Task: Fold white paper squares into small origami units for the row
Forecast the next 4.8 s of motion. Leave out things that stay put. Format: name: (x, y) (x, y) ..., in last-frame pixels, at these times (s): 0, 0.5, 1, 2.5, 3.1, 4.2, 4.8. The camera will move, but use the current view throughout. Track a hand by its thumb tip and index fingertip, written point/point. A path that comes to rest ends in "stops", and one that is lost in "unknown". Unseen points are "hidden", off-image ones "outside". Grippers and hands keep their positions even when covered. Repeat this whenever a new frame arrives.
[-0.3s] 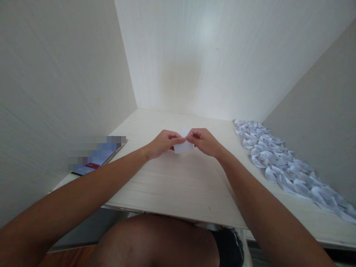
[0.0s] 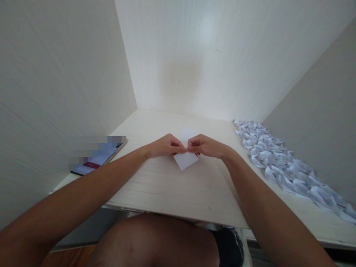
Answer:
white paper square: (186, 159) (188, 154) (195, 131) (180, 126) stops
left hand: (188, 152)/(181, 156) (189, 151)/(179, 155) (188, 141)/(185, 140) (179, 129)/(178, 117) (185, 134)/(181, 127) (185, 127)/(181, 121) (185, 127)/(182, 122)
right hand: (186, 150)/(192, 153) (186, 144)/(193, 149) (199, 123)/(201, 129) (188, 130)/(185, 130) (186, 131)/(185, 128) (184, 127)/(190, 129) (183, 127)/(187, 123)

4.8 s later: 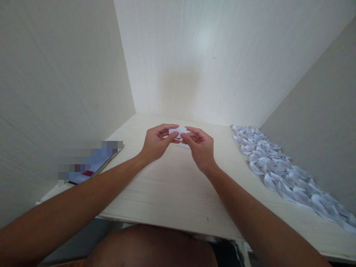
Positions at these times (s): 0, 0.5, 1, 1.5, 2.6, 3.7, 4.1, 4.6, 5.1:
white paper square: (179, 132) (179, 133) (179, 134) (178, 136) (180, 140) (181, 142) (179, 132) stops
left hand: (182, 133)/(179, 127) (183, 134)/(179, 130) (183, 136)/(180, 130) (183, 137)/(180, 131) (183, 142)/(181, 139) (180, 138)/(178, 129) (188, 138)/(183, 137) (187, 140)/(178, 137) (186, 137)/(176, 124)
right hand: (180, 133)/(184, 128) (182, 132)/(181, 130) (182, 132)/(180, 132) (182, 132)/(182, 134) (180, 140)/(182, 145) (182, 139)/(185, 148) (183, 132)/(186, 142) stops

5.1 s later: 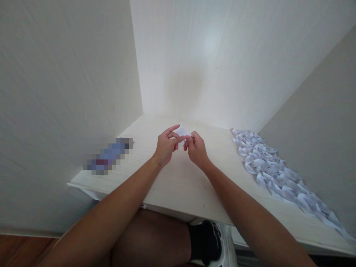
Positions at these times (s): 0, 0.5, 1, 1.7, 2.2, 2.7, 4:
white paper square: (182, 133) (185, 134) (183, 134) (177, 132) (184, 134) (181, 145) (175, 179)
left hand: (188, 137)/(180, 126) (179, 131)/(177, 131) (185, 134)/(179, 141) (179, 129)/(173, 137) (187, 133)/(183, 138) (185, 140)/(182, 146) (172, 171)/(172, 173)
right hand: (185, 133)/(187, 142) (188, 131)/(190, 141) (181, 137)/(183, 144) (185, 136)/(187, 143) (185, 137)/(187, 139) (182, 143)/(183, 144) (179, 174)/(176, 173)

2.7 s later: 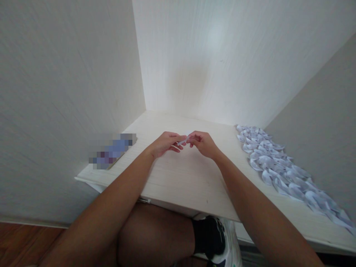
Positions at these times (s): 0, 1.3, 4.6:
white paper square: (184, 141) (179, 175) (179, 178)
left hand: (189, 136)/(186, 142) (175, 167)/(175, 169) (167, 183)/(180, 173)
right hand: (186, 139)/(187, 140) (182, 170)/(180, 169) (185, 174)/(180, 180)

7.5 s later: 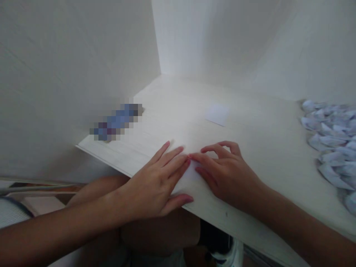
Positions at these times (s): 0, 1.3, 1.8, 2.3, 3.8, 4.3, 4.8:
white paper square: (192, 171) (203, 170) (205, 169) (204, 173) (198, 171) stops
left hand: (190, 196)/(195, 162) (203, 166)/(200, 162) (201, 162)/(202, 161) (198, 168)/(197, 166) (191, 172)/(198, 176) unknown
right hand: (200, 165)/(191, 159) (206, 160)/(207, 153) (204, 157)/(206, 159) (206, 163)/(199, 163) (208, 175)/(189, 170) (205, 174)/(189, 177) unknown

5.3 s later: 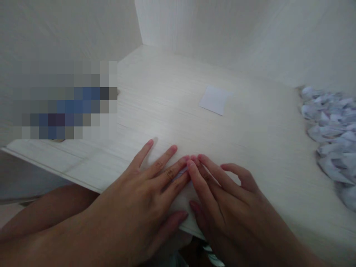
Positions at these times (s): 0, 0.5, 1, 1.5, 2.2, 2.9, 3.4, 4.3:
white paper square: (184, 172) (194, 183) (194, 183) (188, 184) (184, 175) (186, 186) (221, 168) (184, 148)
left hand: (178, 205)/(195, 176) (191, 193)/(193, 168) (194, 177)/(183, 161) (190, 173)/(179, 155) (188, 163)/(186, 157) (201, 177)/(194, 165) (229, 189)/(210, 154) (188, 158)/(187, 127)
right hand: (196, 197)/(185, 175) (199, 229)/(202, 185) (163, 225)/(195, 173) (149, 218)/(191, 175) (151, 215)/(196, 175) (150, 219)/(201, 173) (205, 176)/(216, 159) (192, 159)/(199, 138)

